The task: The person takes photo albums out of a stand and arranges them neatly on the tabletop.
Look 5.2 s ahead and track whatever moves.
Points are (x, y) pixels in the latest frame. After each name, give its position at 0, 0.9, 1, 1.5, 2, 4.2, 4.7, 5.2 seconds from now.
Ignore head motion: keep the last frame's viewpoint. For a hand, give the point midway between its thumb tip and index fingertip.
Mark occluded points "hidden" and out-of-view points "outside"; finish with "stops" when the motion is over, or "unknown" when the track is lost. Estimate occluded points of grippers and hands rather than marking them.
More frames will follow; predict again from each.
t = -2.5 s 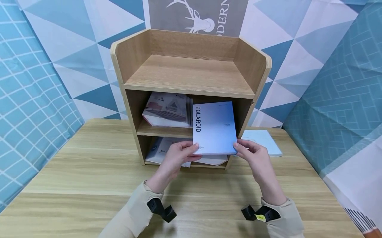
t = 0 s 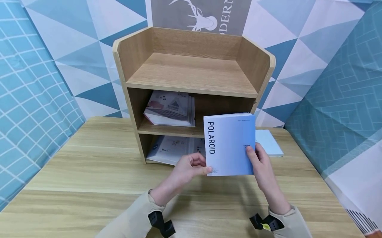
blue Polaroid photo album: (230, 145) (243, 158) (245, 159) (250, 160) (256, 164) (276, 172) (278, 175) (280, 178)
left hand: (207, 170) (220, 183) (222, 183) (228, 181) (233, 183) (263, 196) (265, 197) (267, 196)
right hand: (244, 146) (258, 158) (260, 159) (265, 161) (273, 165) (298, 177) (300, 179) (302, 180)

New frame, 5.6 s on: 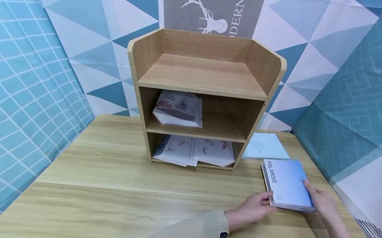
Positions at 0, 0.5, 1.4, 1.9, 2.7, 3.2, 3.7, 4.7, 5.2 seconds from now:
blue Polaroid photo album: (288, 184) (293, 185) (298, 186) (301, 187) stops
left hand: (274, 202) (282, 204) (294, 208) (297, 208) (289, 207) (281, 200) (273, 198) (248, 189) (235, 183)
right hand: (311, 188) (316, 189) (321, 190) (324, 191) (317, 179) (307, 175) (290, 170) (265, 161) (257, 160)

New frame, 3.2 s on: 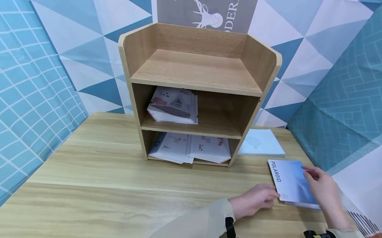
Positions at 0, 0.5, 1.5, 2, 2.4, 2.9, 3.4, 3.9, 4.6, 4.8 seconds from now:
left hand: (277, 196) (268, 194) (244, 185) (231, 180) (219, 175) (201, 160) (182, 139) (159, 125) (149, 119) (149, 117)
right hand: (302, 170) (285, 166) (261, 157) (253, 156) (248, 153) (246, 147) (239, 141) (230, 133) (205, 124) (200, 123)

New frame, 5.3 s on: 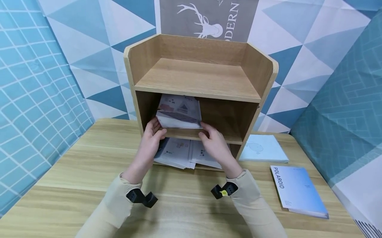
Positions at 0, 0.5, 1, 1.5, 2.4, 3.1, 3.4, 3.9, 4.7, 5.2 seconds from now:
white album with pink armchair illustration: (180, 112) (178, 114) (182, 120) (184, 122) (184, 126) (187, 128) (187, 130) (189, 133) (197, 139) (204, 146)
left hand: (156, 123) (154, 128) (155, 132) (157, 132) (159, 134) (160, 140) (162, 140) (164, 146) (174, 153) (182, 159)
right hand: (196, 128) (195, 131) (200, 135) (202, 136) (203, 136) (206, 142) (207, 144) (209, 149) (213, 156) (219, 163)

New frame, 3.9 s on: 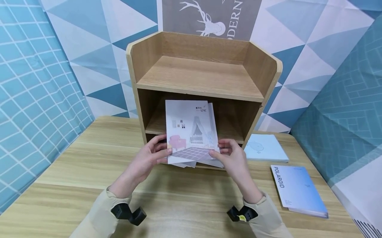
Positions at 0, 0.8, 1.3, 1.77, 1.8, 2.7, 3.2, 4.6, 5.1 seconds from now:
white album with pink armchair illustration: (191, 132) (199, 138) (206, 145) (213, 151) (213, 151) (223, 166) (227, 182) (251, 195) (255, 198)
left hand: (166, 144) (176, 151) (183, 158) (190, 164) (190, 165) (199, 179) (204, 185) (231, 195) (239, 199)
right hand: (211, 148) (215, 155) (221, 162) (226, 165) (227, 164) (237, 175) (243, 185) (263, 194) (268, 196)

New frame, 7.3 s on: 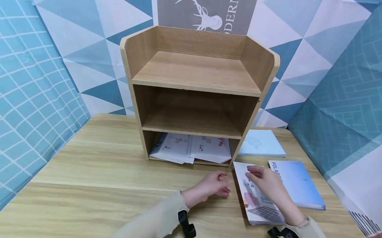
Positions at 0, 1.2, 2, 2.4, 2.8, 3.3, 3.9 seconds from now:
left hand: (227, 180) (197, 156) (189, 152) (187, 152) (187, 153) (187, 155) (186, 159)
right hand: (244, 172) (225, 162) (223, 162) (225, 162) (223, 164) (222, 165) (223, 160)

